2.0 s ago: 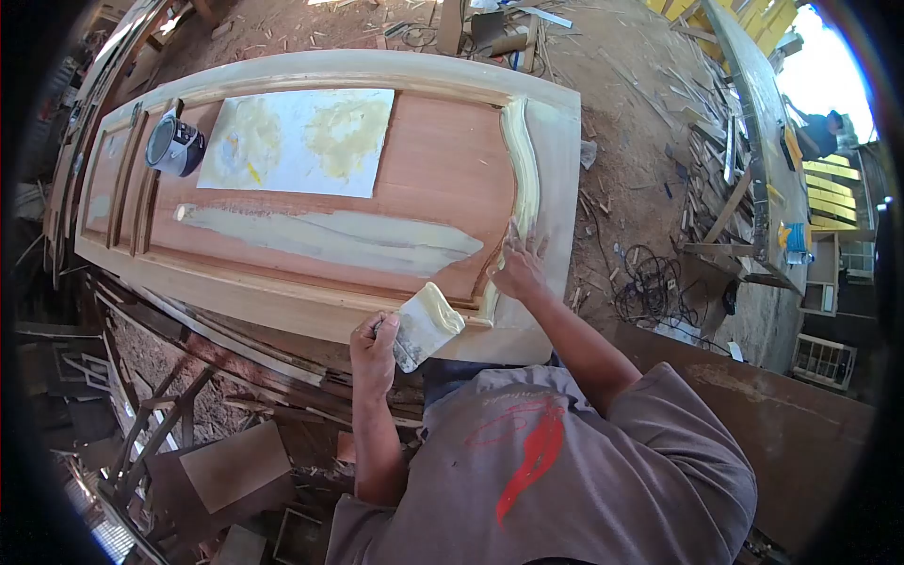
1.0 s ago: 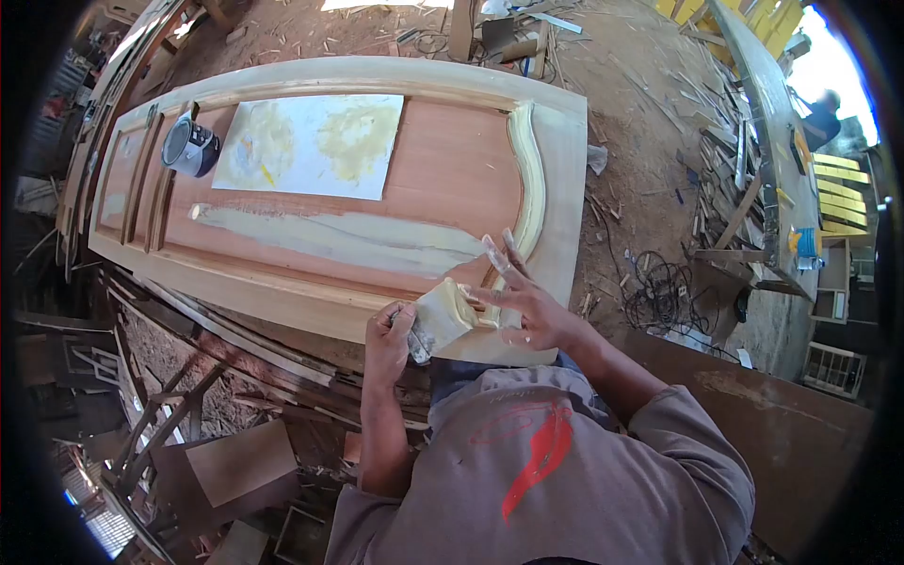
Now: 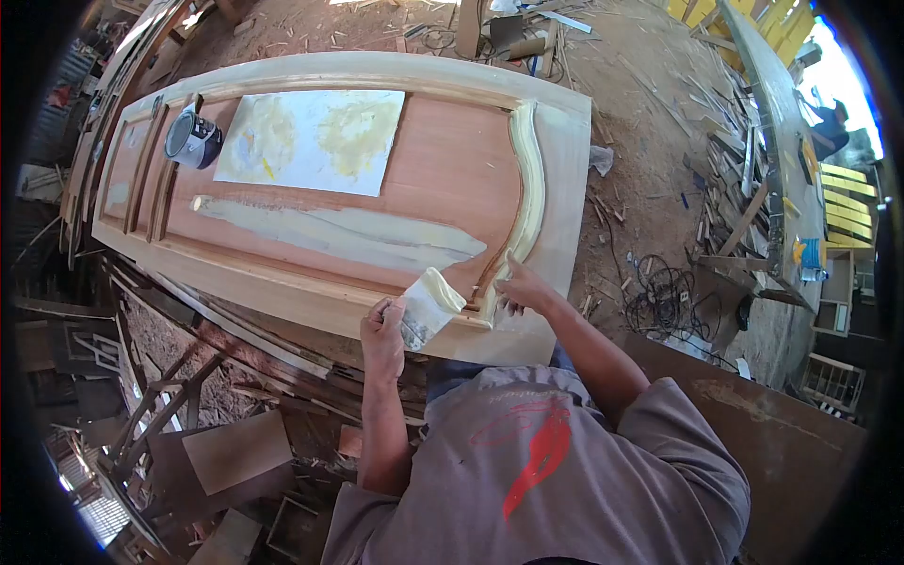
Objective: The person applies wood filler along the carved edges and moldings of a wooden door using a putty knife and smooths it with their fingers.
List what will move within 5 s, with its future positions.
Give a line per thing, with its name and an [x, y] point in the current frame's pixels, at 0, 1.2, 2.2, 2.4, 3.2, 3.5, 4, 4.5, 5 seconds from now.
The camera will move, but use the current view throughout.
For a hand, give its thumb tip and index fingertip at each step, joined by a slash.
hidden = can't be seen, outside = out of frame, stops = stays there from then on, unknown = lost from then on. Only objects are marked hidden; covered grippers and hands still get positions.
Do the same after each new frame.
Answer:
wide metal putty knife: [422, 311] [420, 319] [423, 324] [426, 324] [409, 330] [413, 329] [376, 340] [439, 356] [443, 360]
left hand: [399, 300]/[407, 309] [393, 308]/[401, 315] [395, 313]/[403, 323] [399, 313]/[406, 323] [383, 321]/[391, 330] [385, 319]/[394, 326] [348, 338]/[359, 342] [419, 346]/[429, 350] [421, 360]/[431, 362]
right hand: [502, 286]/[513, 252] [467, 325]/[479, 324] [489, 284]/[504, 281] [472, 332]/[486, 329] [491, 311]/[497, 286] [493, 284]/[508, 239] [490, 319]/[470, 285] [498, 358]/[456, 339] [498, 358]/[465, 350]

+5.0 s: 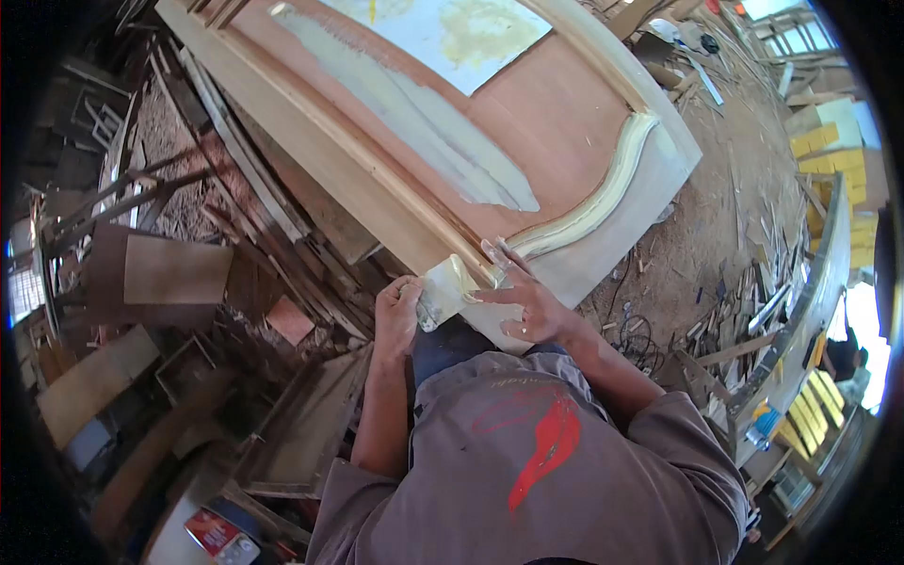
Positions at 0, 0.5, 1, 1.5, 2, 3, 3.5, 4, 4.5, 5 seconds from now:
wide metal putty knife: [441, 294] [424, 326] [421, 337] [414, 339] [416, 335] [423, 343] [426, 349] [444, 340] [460, 324] [437, 326]
left hand: [417, 280]/[427, 288] [399, 329]/[408, 327] [396, 345]/[405, 342] [388, 346]/[398, 344] [389, 343]/[400, 342] [396, 350]/[407, 351] [399, 355]/[410, 356] [416, 340]/[427, 342] [432, 321]/[444, 324] [408, 332]/[420, 330]
right hand: [502, 326]/[474, 298] [480, 244]/[452, 218] [489, 260]/[463, 237] [479, 249]/[455, 225] [456, 214]/[426, 198] [502, 261]/[478, 246] [479, 243]/[453, 232] [505, 299]/[455, 292] [541, 317]/[486, 320] [597, 271]/[571, 238]

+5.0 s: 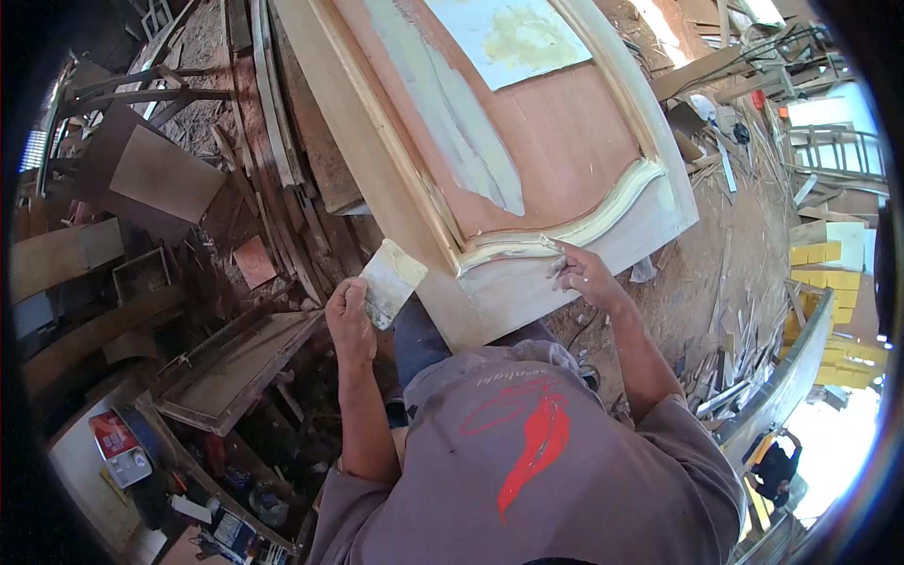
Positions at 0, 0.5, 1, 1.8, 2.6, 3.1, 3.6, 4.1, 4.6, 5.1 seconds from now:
wide metal putty knife: [388, 284] [388, 293] [380, 313] [474, 355] [492, 354] [495, 355] [506, 348] [508, 354] [494, 363] [469, 336]
left hand: [358, 279]/[370, 282] [359, 288]/[370, 294] [352, 315]/[364, 317] [449, 367]/[457, 364] [467, 369]/[475, 364] [468, 370]/[479, 366] [479, 361]/[488, 355] [481, 367]/[490, 362] [467, 373]/[478, 370] [438, 349]/[451, 348]
right hand: [563, 284]/[546, 245] [502, 249]/[472, 244] [513, 240]/[498, 234] [492, 238]/[467, 250] [500, 235]/[474, 247] [539, 225]/[520, 237] [542, 238]/[519, 237] [589, 238]/[582, 232] [489, 235]/[467, 248] [557, 230]/[539, 241]

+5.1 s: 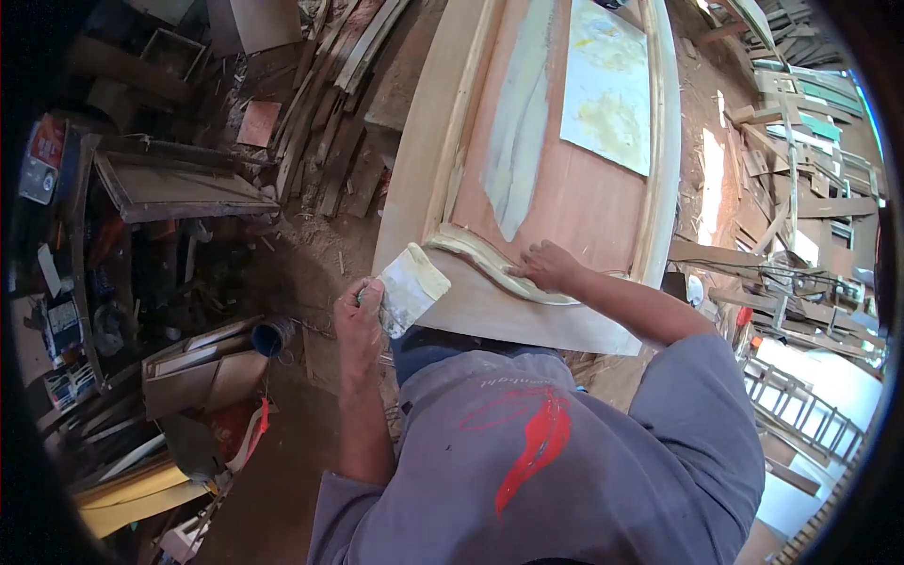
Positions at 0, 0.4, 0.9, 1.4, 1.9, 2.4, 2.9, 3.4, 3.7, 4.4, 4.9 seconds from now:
wide metal putty knife: [408, 290] [468, 332] [487, 357] [471, 359] [466, 358] [491, 359] [518, 373] [517, 363] [574, 299] [590, 286] [559, 290]
left hand: [375, 280]/[385, 288] [438, 326]/[447, 331] [457, 360]/[463, 358] [442, 364]/[449, 362] [436, 361]/[444, 359] [462, 362]/[470, 361] [492, 376]/[497, 376] [490, 373]/[495, 366] [552, 323]/[559, 308] [577, 313]/[573, 295] [546, 308]/[544, 301]
right hand: [527, 274]/[506, 272] [487, 238]/[469, 235] [526, 275]/[531, 269] [473, 231]/[452, 230] [469, 231]/[449, 233] [535, 276]/[513, 275] [582, 289]/[570, 290] [574, 294]/[551, 278] [588, 334]/[632, 271] [624, 333]/[673, 279] [642, 319]/[651, 278]

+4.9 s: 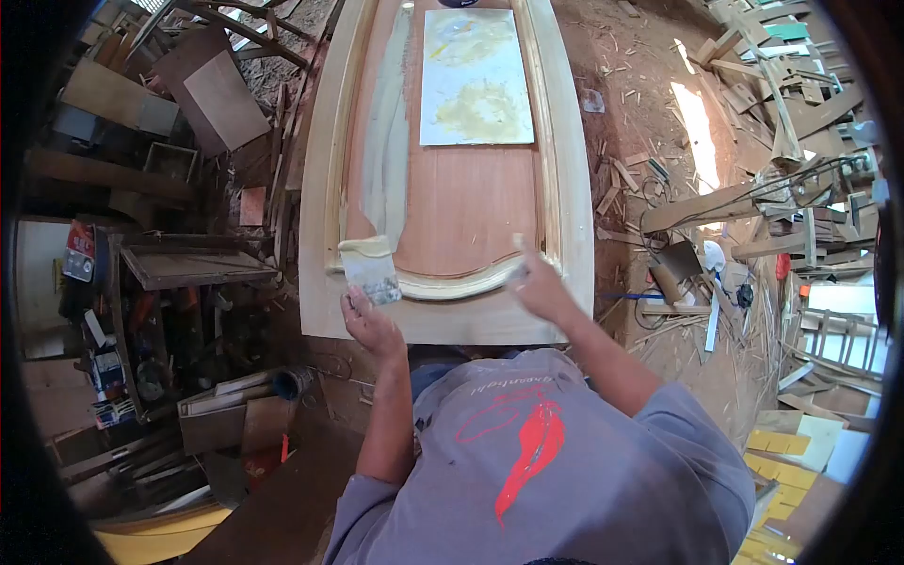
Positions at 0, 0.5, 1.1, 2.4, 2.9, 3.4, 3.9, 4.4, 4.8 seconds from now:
wide metal putty knife: [370, 274] [361, 262] [332, 228] [332, 216] [331, 221] [327, 222] [321, 228] [324, 233] [335, 249]
left hand: [348, 290]/[364, 287] [341, 268]/[355, 278] [311, 229]/[322, 239] [314, 213]/[320, 226] [312, 218]/[319, 233] [307, 220]/[315, 231] [301, 227]/[312, 237] [305, 234]/[314, 243] [317, 238]/[323, 246]
right hand: [507, 288]/[520, 241] [532, 273]/[547, 243] [461, 285]/[496, 269] [410, 301]/[434, 280] [428, 288]/[469, 276] [372, 283]/[396, 276] [441, 298]/[470, 276] [440, 305]/[461, 287] [389, 279]/[392, 225]

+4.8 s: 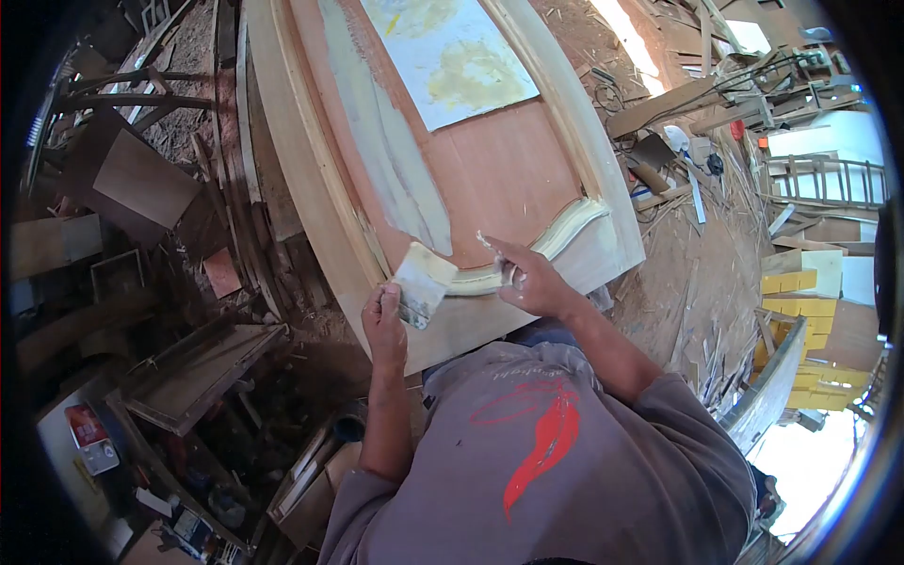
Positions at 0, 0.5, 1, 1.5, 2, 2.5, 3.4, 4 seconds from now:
wide metal putty knife: [420, 287] [450, 320] [498, 308] [502, 252] [518, 185] [515, 168] stops
left hand: [391, 286]/[401, 291] [424, 302]/[432, 309] [470, 296]/[479, 297] [484, 256]/[487, 252] [510, 187]/[508, 192] [509, 173]/[502, 176] stops
right hand: [505, 291]/[485, 234] [513, 313]/[464, 276] [568, 325]/[536, 309] [618, 253]/[613, 210] [602, 237]/[597, 193] [610, 245]/[603, 215] [593, 230]/[596, 198] [564, 252]/[572, 221]

